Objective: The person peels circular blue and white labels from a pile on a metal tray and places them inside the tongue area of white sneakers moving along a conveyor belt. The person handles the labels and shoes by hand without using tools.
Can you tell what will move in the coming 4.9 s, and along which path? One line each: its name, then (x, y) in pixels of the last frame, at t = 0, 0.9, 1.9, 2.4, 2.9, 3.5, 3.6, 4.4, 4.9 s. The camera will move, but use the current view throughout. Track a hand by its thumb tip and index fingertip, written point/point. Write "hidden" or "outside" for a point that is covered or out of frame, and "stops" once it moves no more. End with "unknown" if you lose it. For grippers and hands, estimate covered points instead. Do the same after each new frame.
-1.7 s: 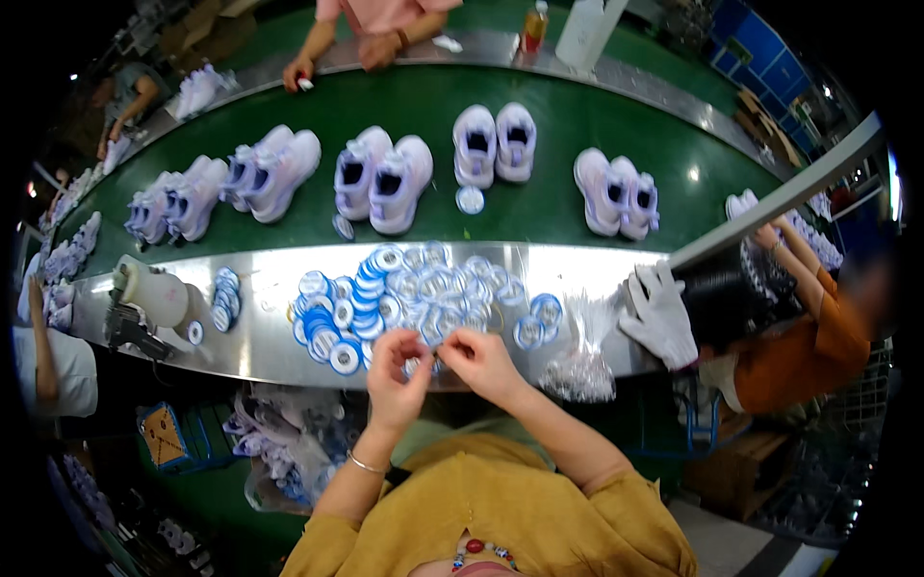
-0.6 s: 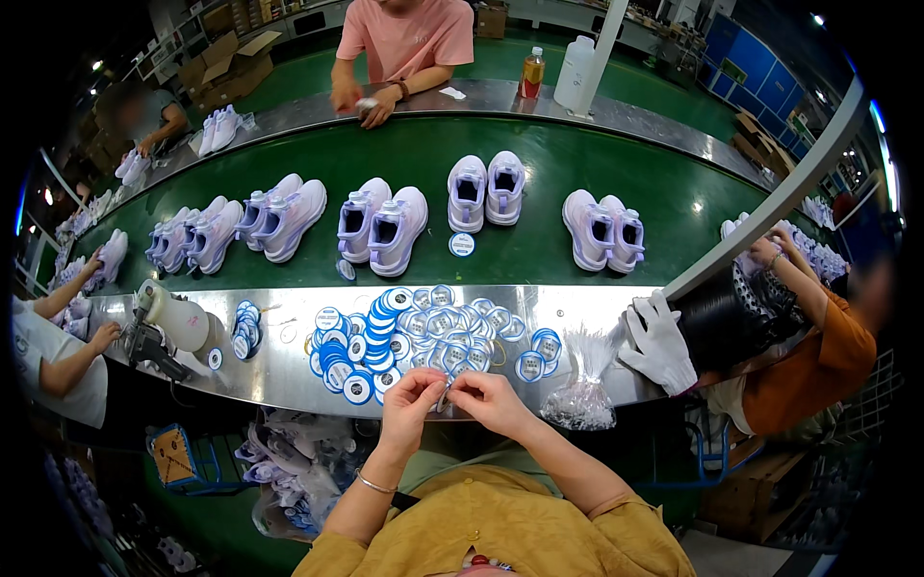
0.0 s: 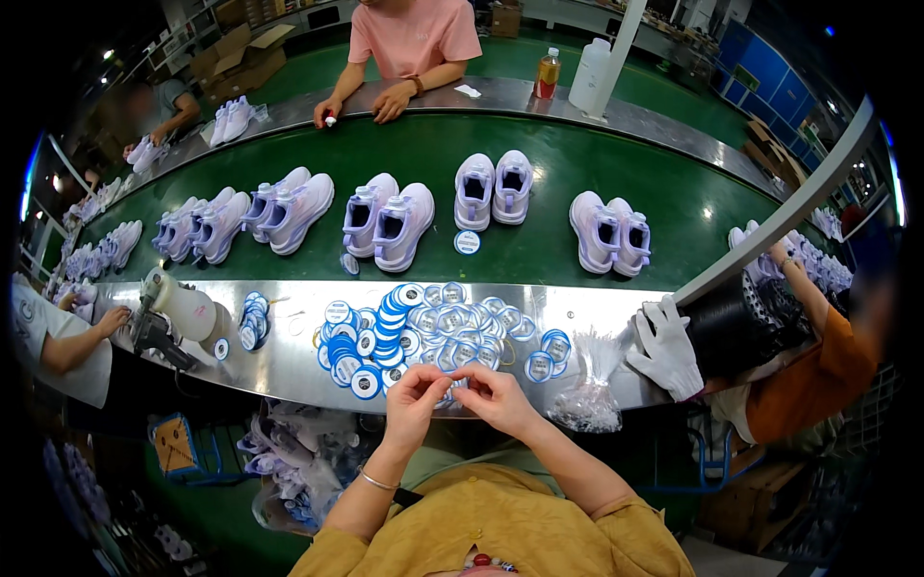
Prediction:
round blue-rimmed label: (449, 385) (465, 418) hidden hidden hidden hidden hidden hidden hidden
clear plastic loop fastener: hidden hidden hidden hidden (619, 327) (650, 307) (630, 315) (494, 366) (491, 358)
left hand: (445, 382)/(444, 380) (394, 355)/(393, 360) (449, 366)/(452, 363) (560, 396)/(563, 382) (606, 405)/(613, 366) (601, 396)/(610, 367) (574, 391)/(582, 372) (477, 384)/(472, 359) (478, 367)/(476, 362)
right hand: (455, 392)/(455, 379) (462, 402)/(469, 401) (571, 325)/(580, 333) (595, 328)/(602, 331) (617, 319)/(618, 316) (655, 308)/(653, 301) (629, 322)/(626, 317) (493, 373)/(497, 367) (499, 358)/(502, 359)

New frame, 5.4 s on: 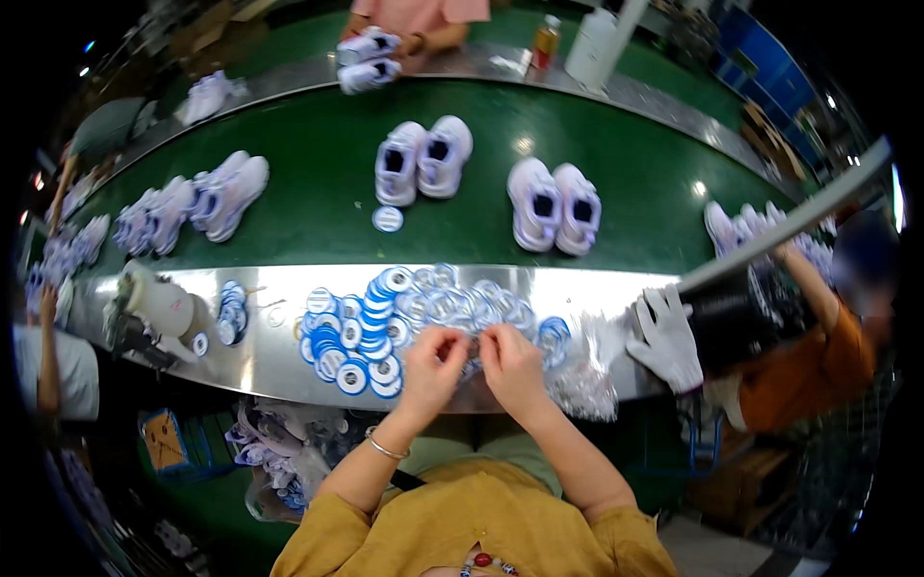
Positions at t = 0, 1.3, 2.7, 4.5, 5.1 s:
round blue-rimmed gray label: (472, 349) (447, 390) (453, 386) (459, 345) (458, 314)
round blue and white label: hidden (354, 330) (355, 340) (450, 340) (454, 314)
clear plastic loop fastener: (474, 338) (443, 379) (445, 375) (463, 342) (464, 304)
left hand: (466, 342)/(462, 341) (439, 384)/(433, 385) (358, 359)/(358, 347) (441, 341)/(449, 320) (446, 303)/(456, 305)
right hand: (484, 339)/(489, 336) (453, 386)/(456, 382) (449, 378)/(455, 378) (469, 345)/(473, 349) (471, 315)/(471, 315)

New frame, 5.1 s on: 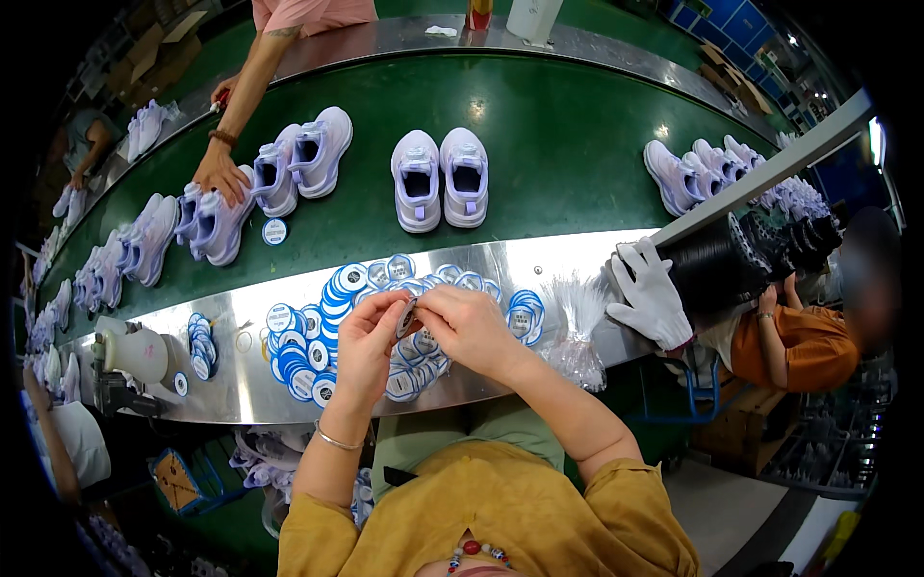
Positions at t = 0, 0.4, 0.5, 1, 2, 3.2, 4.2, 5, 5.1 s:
round blue-rimmed gray label: (410, 312) (411, 268) hidden hidden hidden hidden (349, 233) stops
round blue and white label: (404, 314) (404, 267) hidden hidden hidden hidden hidden hidden hidden
clear plastic loop fastener: (414, 300) (412, 252) (417, 247) (415, 221) (400, 199) (371, 203) hidden hidden hidden
left hand: (395, 302)/(407, 302) (407, 258)/(405, 256) (411, 250)/(410, 248) (400, 220)/(394, 215) (397, 209)/(399, 207) (367, 217)/(371, 199) (340, 256)/(338, 237) (336, 354)/(333, 331) (329, 357)/(325, 338)
right hand: (424, 311)/(425, 310) (419, 268)/(418, 253) (422, 258)/(419, 251) (438, 241)/(440, 236) (404, 199)/(402, 194) (372, 210)/(377, 207) (400, 248)/(396, 236) (402, 326)/(390, 311) (400, 334)/(388, 318)

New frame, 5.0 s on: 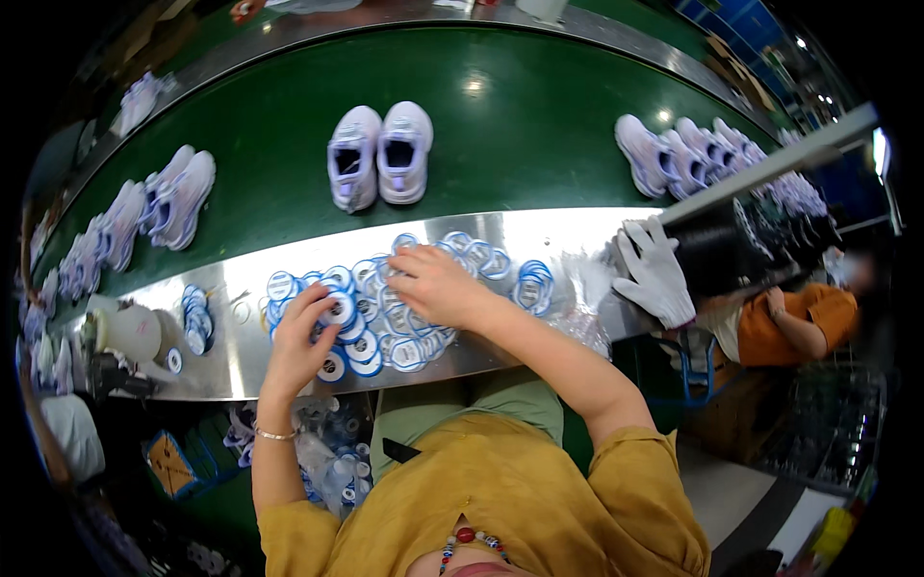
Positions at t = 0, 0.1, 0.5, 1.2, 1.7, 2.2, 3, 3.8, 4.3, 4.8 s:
round blue-rimmed gray label: hidden hidden hidden hidden hidden hidden (446, 306) (441, 311) (443, 319) (427, 322)
clear plastic loop fastener: hidden hidden hidden (601, 292) (635, 298) (588, 305) (481, 339) (456, 305) (448, 306) (419, 314)
left hand: (336, 328)/(333, 304) (329, 332)/(325, 311) (323, 310)/(318, 299) (553, 327)/(566, 311) (584, 333)/(595, 307) (558, 313)/(569, 323) (450, 326)/(442, 319) (442, 311)/(436, 305) (443, 317)/(439, 308) (415, 321)/(416, 324)
right hand: (405, 298)/(392, 282) (403, 306)/(391, 289) (566, 247)/(565, 236) (607, 294)/(611, 295) (641, 306)/(642, 313) (601, 291)/(597, 295) (490, 346)/(491, 342) (461, 307)/(464, 306) (454, 309)/(459, 312) (432, 331)/(432, 326)

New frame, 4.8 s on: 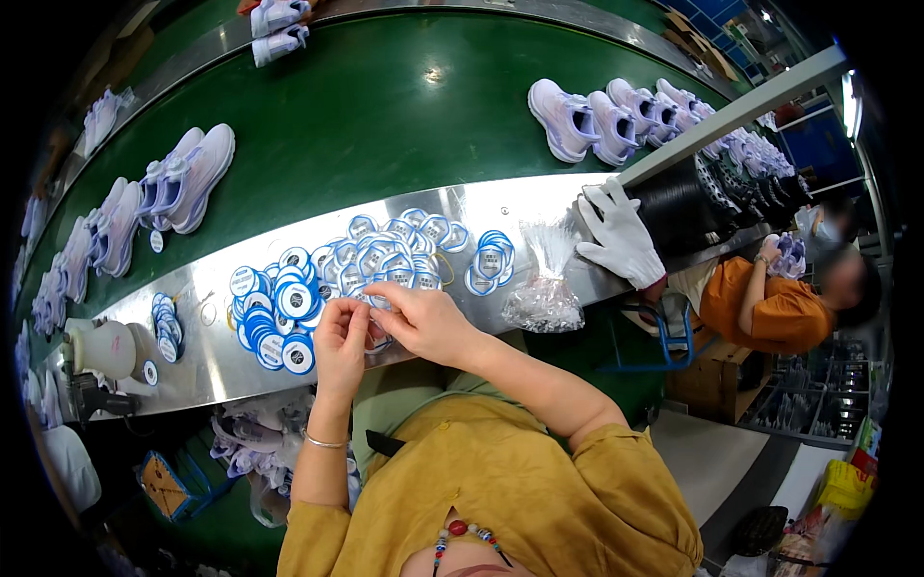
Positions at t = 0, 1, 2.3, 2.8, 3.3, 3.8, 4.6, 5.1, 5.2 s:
white and lilac sneaker: (562, 120) (562, 120) (562, 120) (562, 120) (515, 121) (508, 130) (497, 133) (487, 121) (482, 124)
round blue-rimmed gray label: (375, 306) (382, 329) (433, 258) (497, 207) hidden hidden hidden hidden hidden
round blue and white label: (296, 300) (297, 304) (428, 258) (492, 206) hidden hidden hidden hidden hidden
clear plastic loop fastener: (367, 299) (366, 321) (432, 247) (502, 189) (564, 159) (515, 158) (494, 148) (502, 132) (499, 135)
left hand: (364, 306)/(366, 309) (301, 304)/(282, 292) (417, 249)/(418, 249) (504, 184)/(505, 177) (539, 150)/(534, 139) (506, 149)/(494, 148) (479, 138)/(479, 141) (500, 136)/(503, 140) (496, 135)/(498, 138)
right hand: (381, 314)/(380, 310) (372, 323)/(374, 323) (437, 256)/(437, 256) (513, 202)/(507, 200) (568, 169)/(567, 173) (523, 162)/(524, 164) (511, 158)/(509, 152) (511, 131)/(507, 130) (509, 135)/(505, 133)

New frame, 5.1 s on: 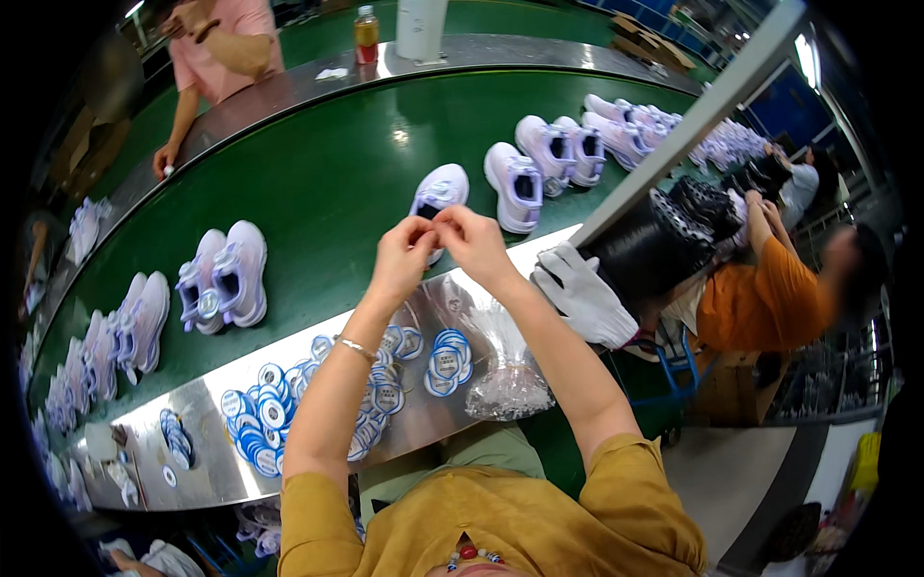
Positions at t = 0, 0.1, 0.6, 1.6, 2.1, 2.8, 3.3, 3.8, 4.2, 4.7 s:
white and lilac sneaker: (437, 199) (439, 202) (442, 204) (444, 203) (439, 204) (356, 205) (351, 213) (354, 218) (351, 221) (341, 222)
white and lilac sneaker: (514, 186) (514, 186) (514, 186) (514, 186) (514, 186) (414, 198) (430, 226) (411, 231) (406, 235) (398, 235)
round blue-rimmed gray label: hidden hidden (415, 257) (403, 263) (396, 261) hidden hidden hidden hidden hidden
clear plastic loop fastener: (435, 226) (433, 230) (413, 227) (397, 227) (396, 221) hidden hidden hidden hidden hidden
left hand: (434, 230)/(438, 233) (430, 231)/(433, 232) (404, 230)/(410, 223) (397, 243)/(399, 214) (398, 241)/(392, 211) (358, 234)/(341, 228) (345, 235)/(319, 211) (375, 244)/(351, 217) stops
right hand: (442, 225)/(439, 224) (441, 229)/(438, 227) (423, 231)/(421, 227) (400, 247)/(404, 233) (413, 237)/(415, 229) (390, 238)/(399, 230) (414, 265)/(418, 251) (479, 293)/(479, 280) (478, 298)/(478, 289) (477, 295)/(476, 289)

